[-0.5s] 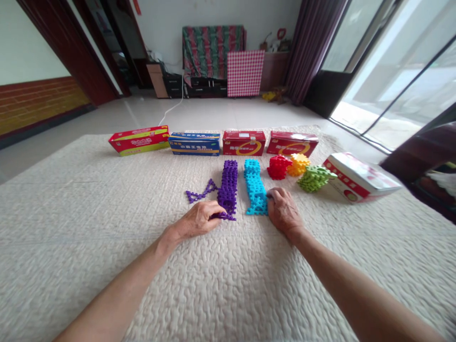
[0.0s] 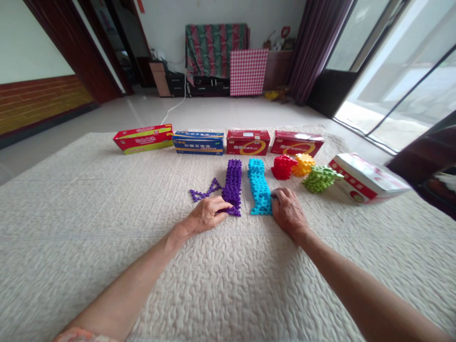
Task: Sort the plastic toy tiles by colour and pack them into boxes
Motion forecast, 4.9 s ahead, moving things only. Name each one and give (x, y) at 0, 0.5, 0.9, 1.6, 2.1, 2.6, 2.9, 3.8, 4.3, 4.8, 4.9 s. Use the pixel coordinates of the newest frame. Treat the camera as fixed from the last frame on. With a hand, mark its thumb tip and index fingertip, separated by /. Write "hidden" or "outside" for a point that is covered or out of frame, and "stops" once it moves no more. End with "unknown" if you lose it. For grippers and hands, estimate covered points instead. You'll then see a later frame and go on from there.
purple triangular tile: (196, 195) (201, 196) (199, 195) (201, 196) (207, 216) (207, 216) (208, 208) (228, 224) (228, 224) (228, 227) (228, 229)
left hand: (226, 212)/(233, 209) (208, 193)/(213, 190) (199, 198)/(203, 194) (203, 197)/(206, 194) (202, 198)/(208, 199) (200, 214)/(213, 213) (202, 209)/(210, 211) (226, 206)/(234, 206) (230, 207)/(238, 207) (224, 219)/(227, 222) (223, 226)/(228, 228)
right hand: (275, 199)/(269, 197) (275, 199)/(269, 197) (274, 199)/(268, 197) (275, 199)/(269, 197) (275, 199)/(269, 197) (275, 199)/(269, 197) (274, 199)/(268, 197) (275, 179)/(268, 180) stops

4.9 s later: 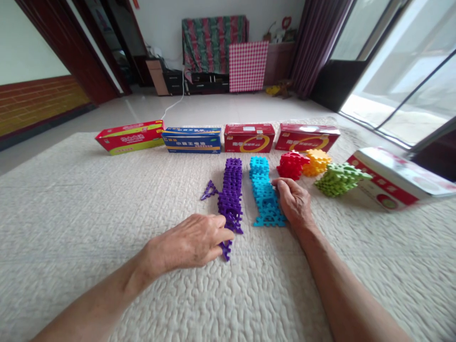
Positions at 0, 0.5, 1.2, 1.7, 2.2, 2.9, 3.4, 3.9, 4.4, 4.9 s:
purple triangular tile: (226, 247) (225, 248) (235, 230) (235, 228) (228, 231) (228, 231) (228, 231) hidden hidden hidden
purple triangular tile: (209, 191) (209, 191) (209, 191) (209, 191) (210, 191) (201, 195) (219, 208) (227, 225) (231, 226) (227, 227)
left hand: (219, 244)/(226, 246) (218, 245)/(229, 246) (225, 227)/(232, 227) (230, 228)/(234, 223) (208, 194)/(215, 188) (191, 198)/(201, 194) (213, 210)/(220, 206) (216, 229)/(220, 224) (227, 223)/(218, 220) (210, 190)/(206, 206)

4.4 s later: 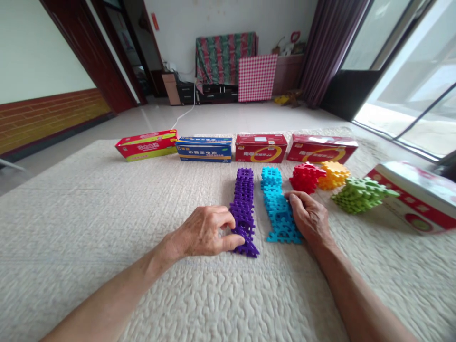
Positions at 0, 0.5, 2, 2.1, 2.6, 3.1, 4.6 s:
red and yellow cardboard box: (147, 145) (147, 145) (147, 145) (147, 145) (147, 145) (146, 144) (146, 209)
left hand: (240, 237)/(230, 233) (222, 201)/(217, 217) (215, 198)/(216, 211) (209, 197)/(208, 210) (149, 169)/(154, 166) (153, 147)/(149, 144) (133, 225)/(142, 226)
right hand: (292, 195)/(284, 196) (290, 196)/(285, 196) (292, 198)/(288, 197) (292, 198)/(288, 197) (207, 173)/(203, 171) (181, 190)/(177, 189) (174, 210)/(173, 195)

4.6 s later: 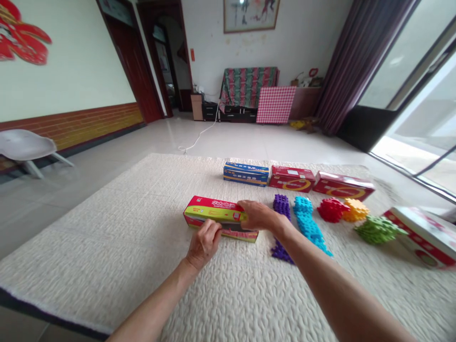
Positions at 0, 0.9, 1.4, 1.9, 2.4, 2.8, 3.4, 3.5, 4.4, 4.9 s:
red and yellow cardboard box: (222, 219) (239, 208) (237, 208) (234, 209) stops
bunch of purple triangular tiles: (282, 253) (282, 253) (282, 253) (282, 253) (282, 253) (282, 253) (285, 253) (285, 252) (287, 270) (287, 270)
left hand: (219, 229)/(222, 231) (238, 221)/(242, 221) (238, 222)/(240, 227) (239, 221)/(244, 217) (239, 222)/(245, 217) (239, 222)/(246, 216) (251, 244)/(260, 244) stops
right hand: (244, 222)/(238, 211) (268, 177)/(268, 175) (266, 172)/(263, 177) (262, 191)/(261, 187) (262, 184)/(261, 192) (283, 199)/(279, 199) (288, 256)/(283, 242) (289, 256)/(284, 244) (289, 238)/(286, 229) (289, 238)/(288, 233)

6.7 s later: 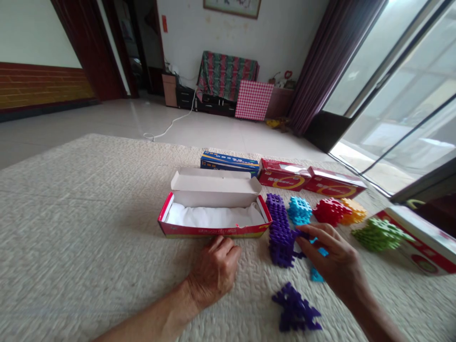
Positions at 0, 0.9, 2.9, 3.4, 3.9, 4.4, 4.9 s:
purple square tile with large hole: (299, 243) (187, 218) (187, 218) (187, 218) hidden hidden hidden
purple square tile with four holes: (282, 251) hidden (252, 198) (196, 211) (200, 219) stops
left hand: (232, 256)/(237, 261) (233, 265)/(238, 261) (232, 261)/(241, 263) (233, 264)/(240, 263) (219, 233)/(225, 220) (217, 234)/(222, 236) (187, 195)/(186, 193)
right hand: (298, 236)/(294, 230) (191, 208)/(194, 208) (252, 208)/(250, 187) (198, 220)/(191, 203) (271, 226)/(263, 221) (282, 234)/(275, 234) (292, 240)/(286, 227)

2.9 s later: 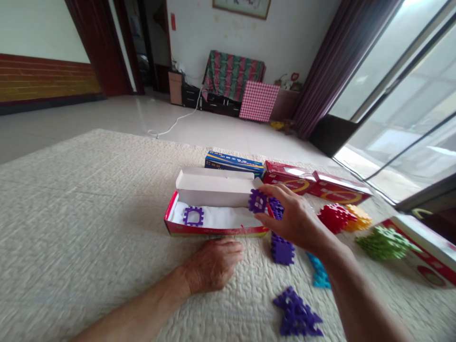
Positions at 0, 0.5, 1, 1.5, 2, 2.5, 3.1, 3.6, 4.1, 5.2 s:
red and yellow cardboard box: (218, 212) (218, 212) (222, 211) (229, 215) (227, 217) (226, 216) (229, 218) (231, 216) (233, 216) (221, 224)
purple square tile with four holes: (258, 200) (201, 211) (204, 219) stops
solid purple square tile: (283, 251) (283, 251) (283, 251) (283, 251) (283, 251) (282, 252) (282, 215) (233, 216) (228, 228) (228, 228)
left hand: (235, 263)/(244, 265) (236, 265)/(243, 265) (224, 233)/(230, 221) (221, 234)/(227, 236) (194, 195)/(192, 193) (179, 189)/(180, 189) (186, 200)/(193, 186) (190, 199)/(195, 190) (191, 201)/(195, 192) (189, 199)/(188, 194)
right hand: (258, 210)/(256, 189) (203, 219)/(197, 202) (276, 230)/(268, 224) (288, 239)/(280, 237) (297, 245)/(290, 231) (289, 260)/(280, 239) (284, 228)/(282, 205) (238, 226)/(230, 210) (248, 214)/(243, 209) (297, 194)/(285, 193)

